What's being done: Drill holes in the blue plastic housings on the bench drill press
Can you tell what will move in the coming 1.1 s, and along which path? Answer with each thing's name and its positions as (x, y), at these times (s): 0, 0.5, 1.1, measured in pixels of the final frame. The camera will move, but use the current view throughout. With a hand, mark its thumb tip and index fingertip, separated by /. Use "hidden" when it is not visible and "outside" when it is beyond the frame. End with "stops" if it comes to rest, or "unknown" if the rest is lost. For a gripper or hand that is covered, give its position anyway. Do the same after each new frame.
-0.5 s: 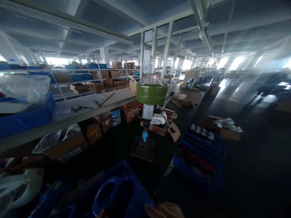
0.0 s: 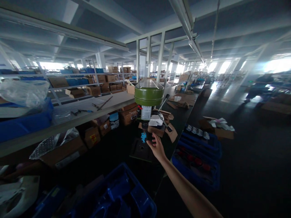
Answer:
clump of light blue plastic shavings: (144, 137) (151, 152) (145, 148)
right hand: (148, 142)/(151, 135) (153, 153)/(151, 153) (145, 147)/(143, 148)

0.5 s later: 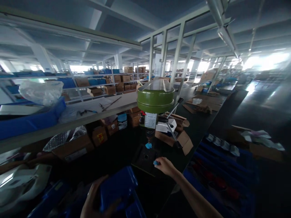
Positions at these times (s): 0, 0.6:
clump of light blue plastic shavings: (156, 163) (149, 156)
right hand: (157, 165)/(155, 164) (149, 156)/(147, 156)

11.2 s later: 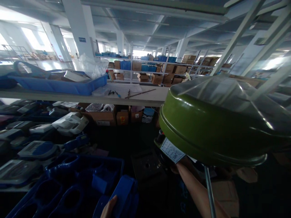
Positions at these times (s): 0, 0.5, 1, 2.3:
blue plastic housing: hidden hidden (143, 174) (150, 179)

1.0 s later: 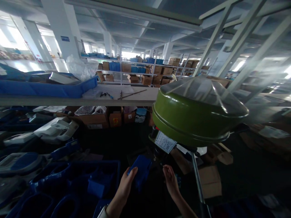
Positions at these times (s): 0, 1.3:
blue plastic housing: (140, 171) (147, 175)
left hand: (132, 167)/(130, 168) (145, 171)/(143, 171)
right hand: (162, 167)/(164, 167) (164, 168)/(156, 166)

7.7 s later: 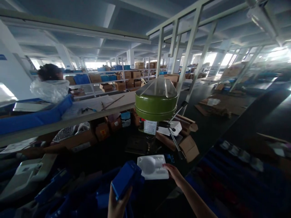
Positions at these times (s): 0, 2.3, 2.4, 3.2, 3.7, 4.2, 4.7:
blue plastic housing: (126, 180) (145, 159) (146, 158) (148, 159) (157, 159) (152, 167) (154, 157)
left hand: (128, 186)/(120, 179) (146, 164)/(138, 158) (147, 164)/(140, 158) (153, 167)/(146, 163) (155, 174)/(156, 163) (142, 159)/(146, 156) (148, 161)/(146, 148)
right hand: (164, 164)/(162, 164) (160, 176)/(156, 163) (160, 176)/(157, 162) (147, 171)/(155, 149) (158, 166)/(163, 151) (159, 161)/(153, 152) (163, 159)/(157, 146)

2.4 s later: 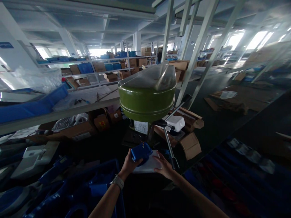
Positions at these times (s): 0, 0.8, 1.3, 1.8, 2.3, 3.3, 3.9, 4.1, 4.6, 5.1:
blue plastic housing: (141, 153) (143, 154) (152, 155) (146, 163) (149, 154) (149, 152) (148, 153) (150, 153) (150, 151) (150, 150)
left hand: (141, 159)/(135, 152) (146, 163)/(141, 158) (149, 170)/(150, 159) (135, 155)/(141, 151) (141, 157)/(142, 143) (141, 155)/(141, 143) (140, 157)/(142, 143) (141, 155)/(144, 141) (146, 161)/(147, 144) (149, 161)/(150, 148)
right hand: (155, 171)/(153, 157) (141, 166)/(152, 145) (153, 163)/(160, 148) (153, 158)/(149, 147) (158, 157)/(153, 142) (157, 156)/(153, 142) (157, 155)/(155, 142) (158, 153)/(157, 141) (157, 154)/(154, 141) (155, 155)/(159, 139)

